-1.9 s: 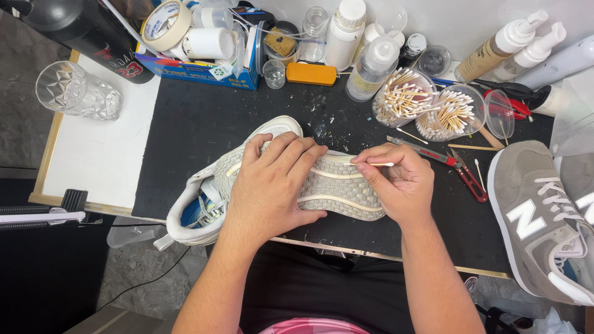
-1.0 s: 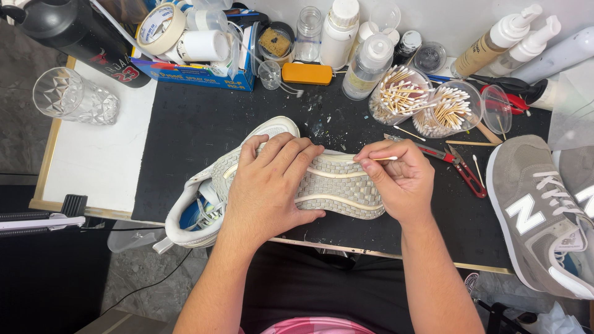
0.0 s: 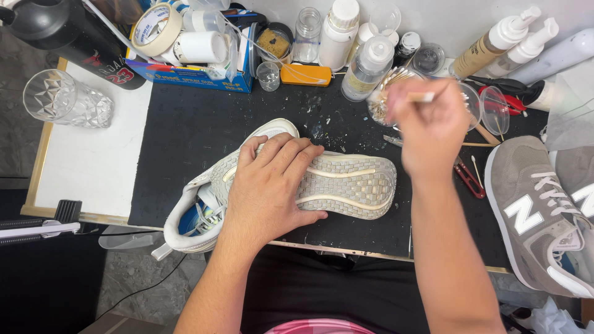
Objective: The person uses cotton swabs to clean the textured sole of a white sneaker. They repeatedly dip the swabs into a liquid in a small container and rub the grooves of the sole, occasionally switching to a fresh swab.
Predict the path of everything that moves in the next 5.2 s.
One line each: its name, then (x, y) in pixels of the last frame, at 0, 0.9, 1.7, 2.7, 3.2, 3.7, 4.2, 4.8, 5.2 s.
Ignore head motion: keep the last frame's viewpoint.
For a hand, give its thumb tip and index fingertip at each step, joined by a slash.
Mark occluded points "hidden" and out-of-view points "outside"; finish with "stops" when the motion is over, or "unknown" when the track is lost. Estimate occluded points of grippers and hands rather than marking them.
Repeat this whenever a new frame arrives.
wooden cotton swab: (413, 97) (358, 169) (359, 170) (364, 165) (366, 172) (374, 172) (368, 169) stops
right hand: (399, 98)/(411, 100) (346, 164)/(355, 163) (355, 163)/(353, 163) (354, 163)/(363, 161) (354, 171)/(368, 174) (359, 171)/(373, 171) (359, 167)/(371, 165) (353, 172)/(365, 171) (357, 169)/(368, 166)

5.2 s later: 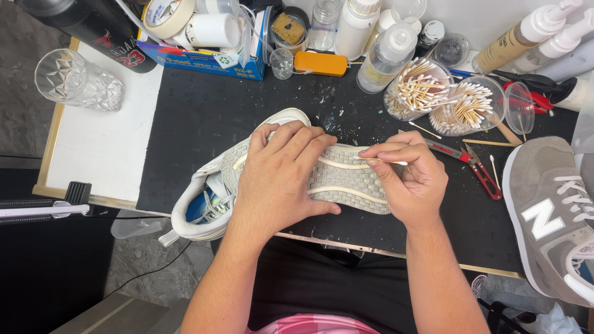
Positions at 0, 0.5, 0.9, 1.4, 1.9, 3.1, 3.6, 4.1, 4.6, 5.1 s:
white sneaker with gray textured sole: (311, 175) (311, 174) (308, 175) (305, 175) (306, 174) (322, 168) stops
wooden cotton swab: (381, 161) (373, 153) (372, 158) (373, 161) (370, 160) (461, 92) hidden hidden hidden hidden
right hand: (369, 159)/(382, 157) (365, 154)/(377, 152) (360, 157)/(373, 160) (360, 158)/(372, 161) (359, 160)/(371, 166) (458, 94)/(459, 97) (438, 98)/(439, 85) (417, 108)/(426, 102) (454, 139)/(455, 134) (425, 131)/(428, 130)

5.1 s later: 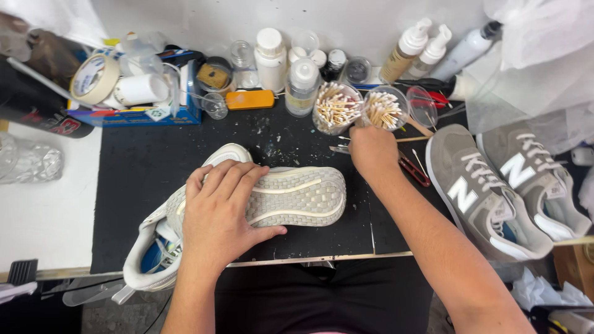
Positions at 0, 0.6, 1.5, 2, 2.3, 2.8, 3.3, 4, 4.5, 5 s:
wooden cotton swab: (349, 139) (331, 79) (325, 74) (329, 84) (330, 66) (329, 67) (291, 176) stops
right hand: (355, 143)/(358, 141) (336, 84)/(338, 83) (323, 71)/(330, 72) (326, 82)/(335, 84) (325, 63)/(335, 66) (319, 62)/(331, 62) (283, 179)/(286, 171) (276, 184)/(277, 179) (278, 182)/(282, 178) (277, 180)/(282, 177)

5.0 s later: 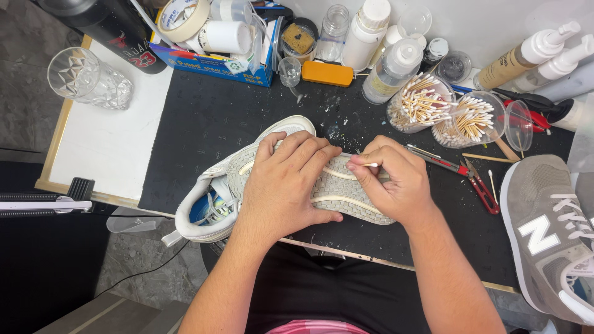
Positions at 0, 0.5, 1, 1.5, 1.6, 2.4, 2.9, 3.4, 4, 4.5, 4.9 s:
right hand: (349, 164)/(357, 163) (348, 166)/(356, 165) (356, 163)/(362, 157) (355, 168)/(368, 168) (354, 166)/(368, 166) (351, 168)/(369, 168) (347, 165)/(352, 159) (348, 166)/(354, 163) (345, 169)/(355, 168) (349, 165)/(354, 159) (345, 166)/(353, 165)

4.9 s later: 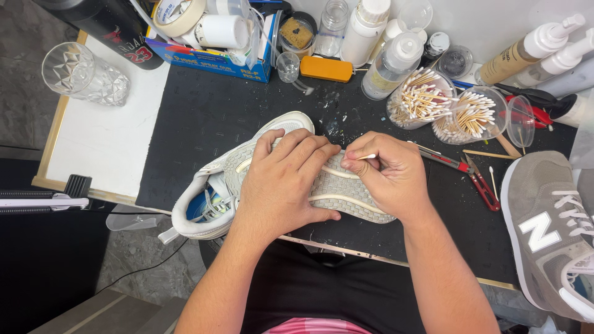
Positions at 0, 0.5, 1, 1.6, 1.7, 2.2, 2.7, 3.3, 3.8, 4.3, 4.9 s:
wooden cotton swab: (361, 159) (361, 172) (444, 79) (446, 46) (441, 77) (369, 160) (373, 161) (378, 172) (376, 176) (364, 182) (360, 182)
right hand: (343, 163)/(351, 161) (345, 166)/(355, 165) (436, 76)/(450, 76) (431, 41)/(443, 42) (420, 79)/(433, 86) (357, 162)/(366, 158) (359, 158)/(371, 155) (360, 170)/(372, 168) (359, 171)/(373, 170) (351, 179)/(370, 185) (349, 178)/(368, 188)

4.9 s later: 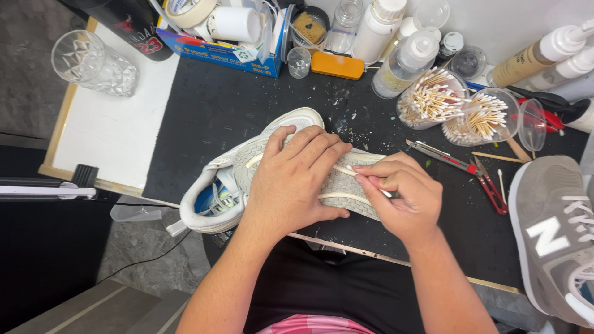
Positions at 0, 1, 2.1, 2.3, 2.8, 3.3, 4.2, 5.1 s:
wooden cotton swab: (370, 181) (376, 180) (376, 176) (370, 182) (363, 176) (400, 133) (459, 64) (381, 168)
left hand: (344, 218)/(345, 146) (343, 219)/(345, 149) (344, 221)/(346, 148) (345, 220)/(346, 146) (345, 223)/(347, 147) (345, 222)/(346, 149) (349, 153)/(340, 147) (339, 147)/(328, 148)
right hand: (360, 177)/(379, 188) (362, 174)/(380, 184) (358, 171)/(376, 175) (354, 173)/(373, 176) (367, 172)/(369, 167) (361, 176)/(366, 170) (449, 60)/(458, 62) (367, 168)/(375, 164)

